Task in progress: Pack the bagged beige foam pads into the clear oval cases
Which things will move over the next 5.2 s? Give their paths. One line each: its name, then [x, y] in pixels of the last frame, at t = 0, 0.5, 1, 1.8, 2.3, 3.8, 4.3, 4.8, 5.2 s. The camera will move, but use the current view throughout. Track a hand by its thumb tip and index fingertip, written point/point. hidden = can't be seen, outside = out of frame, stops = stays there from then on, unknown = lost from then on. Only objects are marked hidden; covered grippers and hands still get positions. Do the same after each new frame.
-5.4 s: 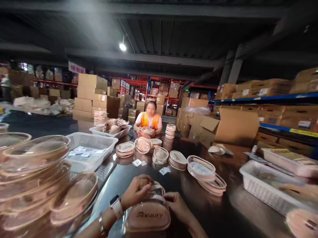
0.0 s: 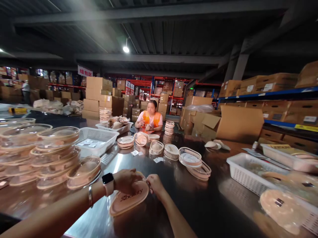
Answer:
clear oval case with pink trim: [129, 197] [131, 198] [137, 192] [142, 174] [85, 161] [71, 161] [49, 165] [42, 166] [62, 157]
right hand: [147, 179]/[148, 184] [149, 176]/[151, 182] [153, 172]/[153, 179] [142, 182]/[143, 187] [142, 180]/[143, 189] unknown

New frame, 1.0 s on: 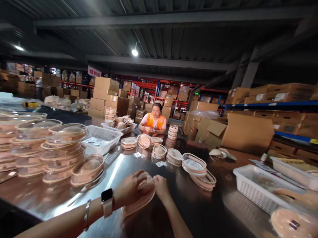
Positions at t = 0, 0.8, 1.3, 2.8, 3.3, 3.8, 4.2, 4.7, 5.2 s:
clear oval case with pink trim: [140, 195] [145, 177] [91, 159] [78, 158] [57, 160] [51, 161] [70, 153] stops
small white paper card: [160, 165] [160, 165] [160, 165] [160, 165] [160, 165] [160, 165] [160, 165] [160, 165] [134, 157]
left hand: [143, 192]/[149, 182] [130, 183]/[141, 171] [79, 168]/[93, 160] [81, 179]/[94, 157] [56, 180]/[71, 158] [46, 179]/[65, 159] [102, 198]/[104, 185] [137, 184]/[136, 172] [139, 186]/[137, 174]
right hand: [155, 176]/[155, 183] [144, 186]/[145, 190] [144, 183]/[145, 192] unknown

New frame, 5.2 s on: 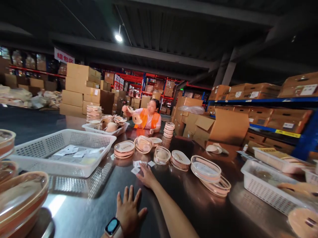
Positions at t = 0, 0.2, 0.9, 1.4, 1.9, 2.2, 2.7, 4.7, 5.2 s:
clear oval case with pink trim: [162, 156] [162, 155] [174, 173] [151, 184] [160, 195] [160, 197] [156, 194] [160, 188] [162, 209]
small white paper card: [136, 171] [125, 171] stops
small white paper card: hidden hidden hidden [142, 171] [151, 192] [154, 184] hidden hidden [157, 223]
left hand: [146, 208]/[140, 190] [145, 209]/[140, 191] [151, 204]/[148, 188] [148, 191]/[141, 181] [153, 212]/[147, 182] [153, 218]/[144, 180] [143, 197]/[139, 187] [150, 200]/[152, 187] [146, 191]/[146, 187]
right hand: [139, 174]/[140, 163] [158, 162]/[159, 155] [179, 182]/[181, 183] [169, 207]/[165, 198] [167, 209]/[159, 210] [163, 213]/[157, 228] [178, 198]/[178, 210] unknown

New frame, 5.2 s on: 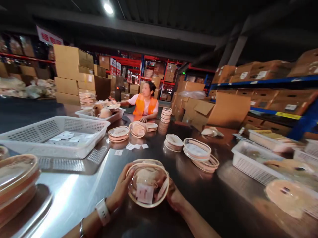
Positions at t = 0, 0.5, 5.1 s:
clear oval case with pink trim: [148, 183] [150, 192] hidden
small white paper card: [145, 194] [138, 200] hidden
left hand: [134, 169]/[137, 166] [137, 173]/[136, 172] [142, 184]/[137, 193]
right hand: [160, 182]/[155, 177] [148, 200]/[144, 188] [152, 181]/[155, 183]

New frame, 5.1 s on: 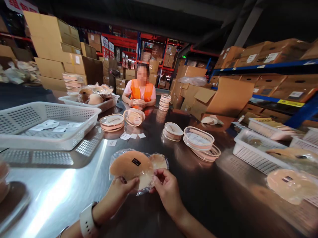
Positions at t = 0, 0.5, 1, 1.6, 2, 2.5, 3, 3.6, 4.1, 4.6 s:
bagged beige foam pad with black label: [131, 169] [141, 177] [144, 224] [142, 220] [135, 221] [109, 231] outside outside stops
bagged plain beige foam pad: [158, 163] [158, 163] [158, 163] [158, 163] [153, 170] [158, 211] [161, 224] [149, 216] [159, 198] [152, 189]
left hand: [139, 177]/[133, 185] [145, 194]/[150, 175] [147, 194]/[152, 187] [141, 181]/[142, 185] [145, 185]/[141, 185] [138, 197]/[138, 201] [138, 210]/[139, 207] [143, 218]/[144, 198] [137, 209]/[146, 193] [145, 192]/[146, 199]
right hand: [150, 176]/[152, 175] [153, 172]/[154, 174] [145, 184]/[145, 187] [144, 187]/[142, 189] [164, 162]/[169, 152] [154, 177]/[150, 179] [147, 196]/[144, 195] [141, 194]/[141, 198] [139, 214]/[144, 209] [143, 199]/[144, 205]

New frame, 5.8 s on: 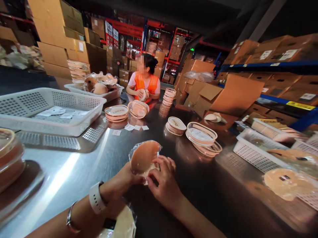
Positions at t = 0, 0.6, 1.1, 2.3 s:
bagged beige foam pad with black label: [118, 223] [109, 222] [126, 208] [147, 205]
bagged plain beige foam pad: [145, 158] [130, 145] [127, 145] [133, 150]
left hand: [150, 182]/[154, 158] [137, 158]/[138, 158] [140, 160]/[141, 157] [148, 168]/[145, 165]
right hand: [150, 174]/[150, 176] outside/[128, 214] [145, 187]/[140, 181] [148, 172]/[146, 181]

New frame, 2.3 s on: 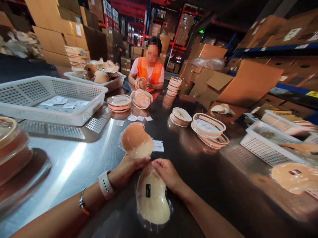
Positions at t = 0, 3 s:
bagged plain beige foam pad: [137, 141] [146, 137]
left hand: [152, 158]/[150, 155] [150, 154]/[153, 150]

